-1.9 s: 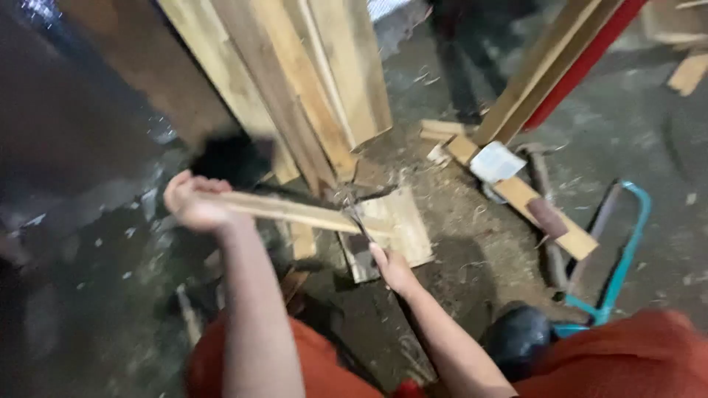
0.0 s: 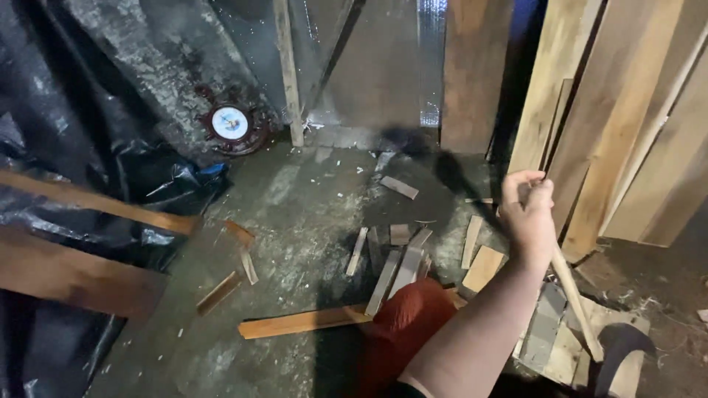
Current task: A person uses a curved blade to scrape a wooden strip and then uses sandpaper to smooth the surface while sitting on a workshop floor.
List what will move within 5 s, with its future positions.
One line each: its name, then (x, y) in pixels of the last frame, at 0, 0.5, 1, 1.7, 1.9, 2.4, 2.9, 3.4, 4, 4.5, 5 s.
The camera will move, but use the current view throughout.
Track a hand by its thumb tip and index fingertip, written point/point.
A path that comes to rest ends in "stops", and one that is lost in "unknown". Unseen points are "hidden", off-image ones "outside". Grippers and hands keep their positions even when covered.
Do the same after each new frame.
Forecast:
pale wooden strip: (566, 279) (563, 275) (562, 285) (544, 269) (544, 274) (547, 275) (547, 274) (542, 274) (556, 278) stops
curved blade with handle: hidden hidden (609, 314) (546, 327) (563, 333) (582, 362) (584, 364) (578, 358) (550, 330) (539, 324) (565, 353)
left hand: (547, 180)/(540, 174) (568, 194)/(548, 179) (554, 198)/(532, 182) (503, 189)/(489, 176) (504, 198)/(490, 180) (498, 193)/(489, 176) (491, 189)/(487, 172) (490, 191)/(484, 177) (505, 195)/(496, 177) (504, 194)/(494, 177) (500, 190)/(492, 179)

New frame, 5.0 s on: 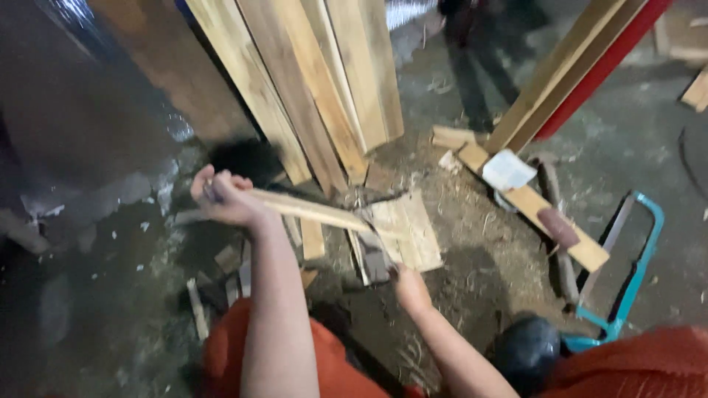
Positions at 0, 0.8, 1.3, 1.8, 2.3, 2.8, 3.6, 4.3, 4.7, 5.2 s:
curved blade with handle: (381, 243) (354, 240) (362, 249) (365, 242) (380, 243) (354, 240) (329, 236) (337, 236) (367, 234) (369, 240)
left hand: (221, 175)/(210, 170) (223, 175)/(208, 170) (229, 188)/(213, 175) (218, 180)/(204, 174) (214, 183)/(203, 175) (216, 181)/(198, 169) (228, 180)/(210, 167) (229, 185)/(211, 175) (236, 187)/(217, 177) (232, 191)/(214, 181)
right hand: (393, 270)/(393, 272) (364, 269)/(367, 269) (367, 271)/(364, 271) (368, 265)/(369, 270) (396, 277)/(401, 279) (361, 263)/(364, 266) (349, 266)/(357, 274) (352, 267)/(356, 273) (370, 262)/(375, 268) (374, 269)/(380, 279)

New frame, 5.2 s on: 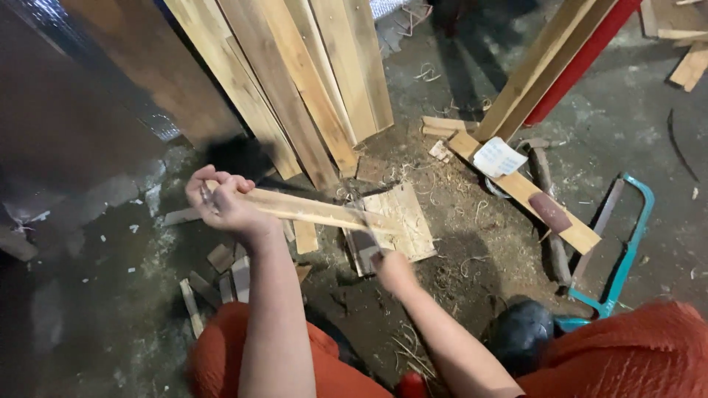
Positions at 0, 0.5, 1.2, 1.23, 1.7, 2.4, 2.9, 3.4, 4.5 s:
curved blade with handle: (368, 229) (352, 230) (356, 232) (362, 234) (350, 225) (336, 206) (368, 188) (389, 172) (336, 197)
left hand: (228, 180)/(208, 170) (226, 186)/(207, 177) (235, 170)/(217, 159) (235, 170)/(217, 159) (239, 167)/(222, 154) (271, 177)/(252, 158) (265, 176)/(244, 161) (264, 171)/(246, 156) (276, 169)/(260, 165)
right hand: (374, 258)/(380, 267) (369, 266)/(370, 262) (363, 253)/(367, 256) (369, 255)/(371, 258) (360, 251)/(368, 250) (352, 234)/(347, 211) (372, 221)/(375, 201) (392, 200)/(386, 184) (352, 232)/(349, 206)

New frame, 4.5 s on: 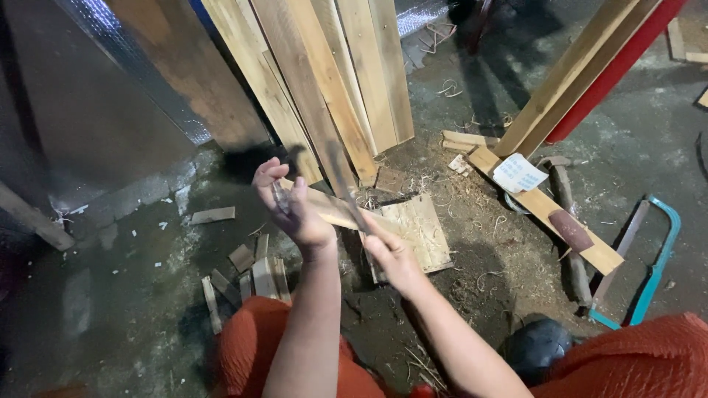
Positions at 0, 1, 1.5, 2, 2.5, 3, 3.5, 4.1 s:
pale wooden strip: (337, 212) (325, 212) (318, 207) (340, 218) (316, 215) (322, 209) (318, 211) (318, 219)
curved blade with handle: (353, 206) (386, 221) (390, 213) (412, 216) (407, 217) (412, 233) (381, 235) (384, 235)
left hand: (300, 176)/(285, 172) (266, 177)/(249, 165) (258, 171)/(241, 168) (289, 171)/(263, 167) (278, 172)/(225, 172) (263, 170)/(220, 181) (253, 178)/(217, 185) (242, 184)/(214, 187)
right hand: (367, 240)/(365, 214) (395, 248)/(396, 235) (401, 237)/(405, 225) (419, 239)/(420, 227) (412, 241)/(415, 247) (419, 263)/(423, 262) (392, 249)/(391, 253) (394, 254)/(388, 274)

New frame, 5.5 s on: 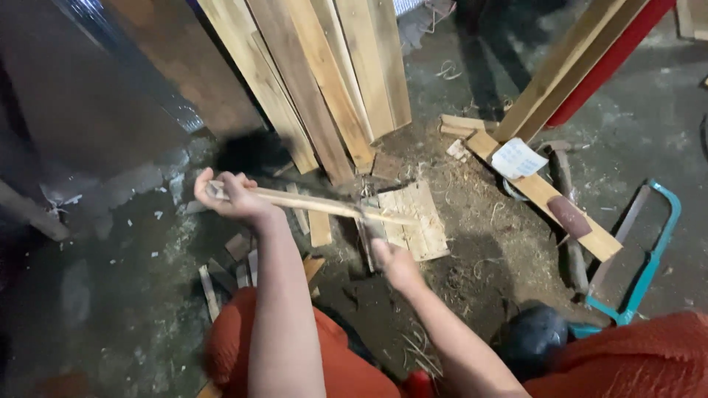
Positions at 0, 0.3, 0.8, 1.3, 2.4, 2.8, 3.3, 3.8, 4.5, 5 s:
pale wooden strip: (315, 205) (314, 209) (315, 200) (319, 199) (319, 202) (336, 202) (330, 200) (323, 199) stops
curved blade with handle: (366, 223) (361, 228) (364, 220) (322, 206) (347, 215) (330, 203) (337, 196) (383, 213) (392, 215) (395, 219)
left hand: (226, 173)/(207, 171) (226, 178)/(207, 176) (226, 166)/(204, 163) (255, 165)/(216, 148) (269, 176)/(236, 152) (304, 181)/(272, 147) (299, 179)/(268, 148) (290, 179)/(253, 147) (286, 178)/(246, 138) (292, 181)/(254, 125)
right hand: (376, 242)/(378, 253) (371, 247)/(376, 258) (372, 242)/(372, 255) (348, 248)/(350, 259) (357, 239)/(372, 214) (346, 241)/(357, 203) (353, 237)/(349, 209) (386, 228)/(397, 212) (393, 235)/(398, 220) (396, 238)/(412, 227)

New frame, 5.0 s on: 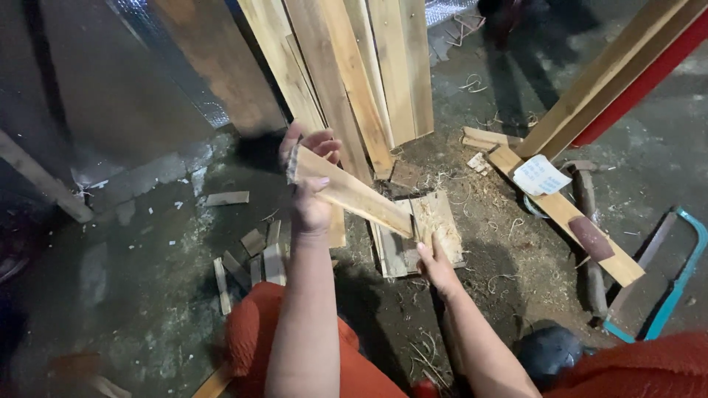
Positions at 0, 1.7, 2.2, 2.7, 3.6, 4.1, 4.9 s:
pale wooden strip: (354, 196) (384, 157) (394, 158) (396, 158) (396, 154) (398, 152) (373, 161)
curved blade with handle: (416, 226) hidden hidden (447, 225) (446, 222) (446, 225) (433, 232)
left hand: (326, 180)/(293, 123) (394, 144)/(384, 125) (404, 149)/(396, 137) (407, 149)/(402, 142) (407, 146)/(402, 135) (409, 145)/(402, 135) (385, 154)/(386, 153)

